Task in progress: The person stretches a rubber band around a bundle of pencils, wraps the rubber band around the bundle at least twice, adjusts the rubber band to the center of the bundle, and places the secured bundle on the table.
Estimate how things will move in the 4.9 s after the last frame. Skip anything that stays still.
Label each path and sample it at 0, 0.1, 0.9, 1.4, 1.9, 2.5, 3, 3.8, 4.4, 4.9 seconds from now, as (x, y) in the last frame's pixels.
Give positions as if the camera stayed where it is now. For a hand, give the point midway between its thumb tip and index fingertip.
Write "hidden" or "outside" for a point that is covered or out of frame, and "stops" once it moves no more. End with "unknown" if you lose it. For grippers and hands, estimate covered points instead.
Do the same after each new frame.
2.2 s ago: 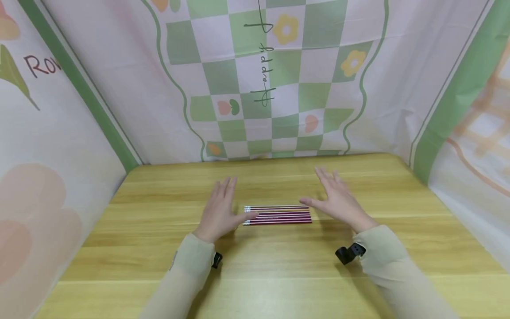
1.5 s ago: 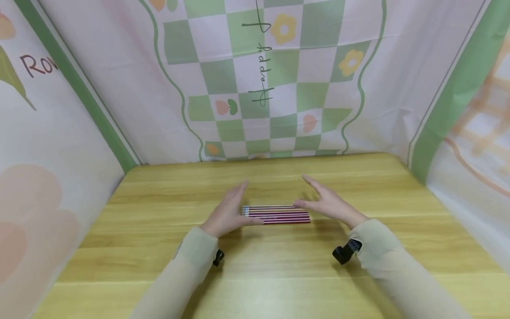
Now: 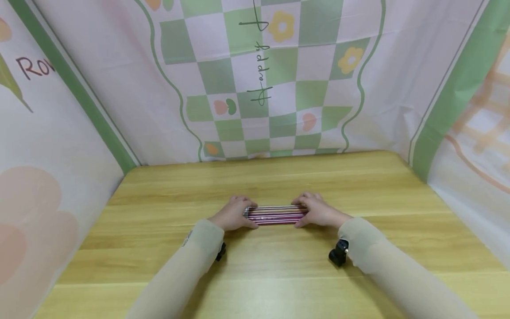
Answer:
bundle of red striped pencils: (276, 214) (276, 214) (276, 215) (277, 214) (277, 215) (278, 211) (279, 204) (280, 203) (277, 207) (275, 208)
left hand: (269, 216) (269, 215) (271, 218) (269, 220) (268, 220) (269, 218) (272, 209) (279, 206) (277, 208) (270, 206)
right hand: (303, 215) (303, 215) (303, 215) (305, 220) (305, 220) (304, 216) (306, 206) (304, 201) (300, 204) (300, 206)

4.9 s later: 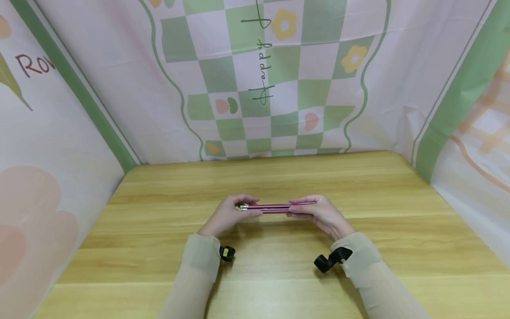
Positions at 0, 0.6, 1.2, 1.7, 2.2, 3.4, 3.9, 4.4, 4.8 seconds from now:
thin tan rubber band: hidden (228, 227) (228, 228) (231, 220) (234, 210) (256, 204) (263, 204) (262, 208) (263, 209)
left hand: (271, 206) (253, 202) (241, 221) (243, 205) (244, 198) (269, 196) (278, 205) (278, 206) (281, 203)

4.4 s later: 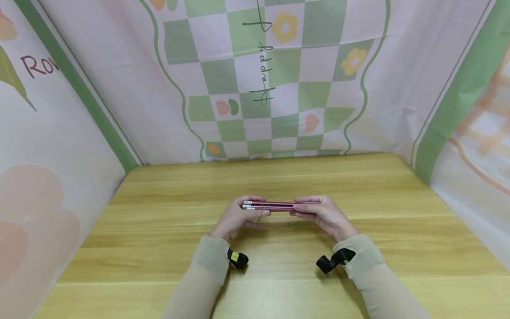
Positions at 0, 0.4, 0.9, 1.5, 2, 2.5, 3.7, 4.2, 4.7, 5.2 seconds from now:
bundle of red striped pencils: (280, 206) (280, 202) (283, 195) (287, 192) (288, 194) (285, 200) (282, 207) (284, 204) (283, 201) (286, 194)
thin tan rubber band: (262, 208) (264, 209) (271, 202) (270, 198) (270, 200) (268, 203) (267, 207) (268, 207) (270, 204) (272, 198)
left hand: (278, 207) (282, 204) (287, 210) (284, 209) (283, 206) (278, 202) (282, 210) (280, 205) (283, 203) (288, 210)
right hand: (305, 205) (307, 202) (308, 195) (308, 193) (310, 195) (308, 198) (309, 205) (310, 203) (310, 200) (311, 195)

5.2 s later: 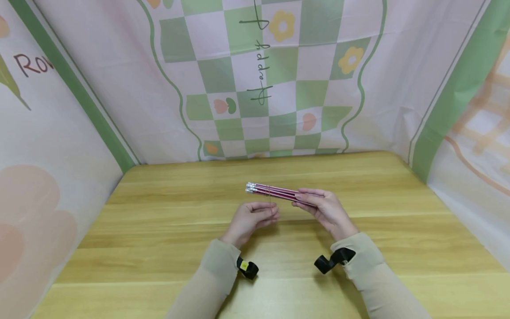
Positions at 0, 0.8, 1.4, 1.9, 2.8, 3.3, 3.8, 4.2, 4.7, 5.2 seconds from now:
bundle of red striped pencils: (284, 193) (286, 191) (286, 191) (285, 197) (285, 202) (284, 204) (283, 201) (281, 200) stops
left hand: (286, 209) (282, 206) (273, 198) (270, 199) (277, 205) (280, 207) (277, 202) (275, 199) (279, 203) (279, 205)

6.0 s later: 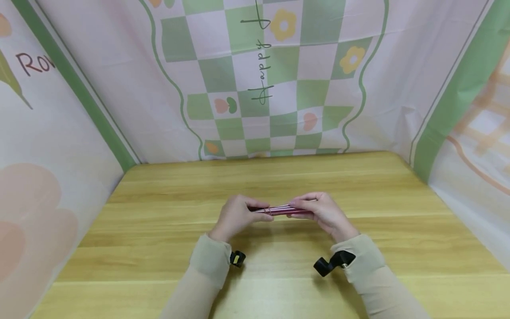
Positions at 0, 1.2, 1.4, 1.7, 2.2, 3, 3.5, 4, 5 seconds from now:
thin tan rubber band: (269, 210) (270, 213) (270, 212) (272, 211) (273, 210) (274, 211) (279, 206) (282, 205) (279, 212)
left hand: (284, 213) (290, 214) (286, 213) (286, 214) (288, 213) (288, 214) (278, 210) (278, 207) (270, 213)

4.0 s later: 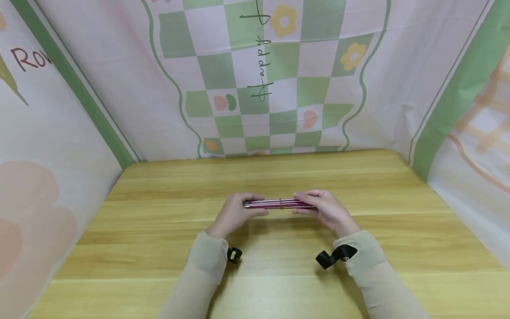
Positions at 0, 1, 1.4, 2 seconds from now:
left hand: (277, 206) (269, 211) (268, 213) unknown
right hand: (306, 196) (308, 207) (308, 209) unknown

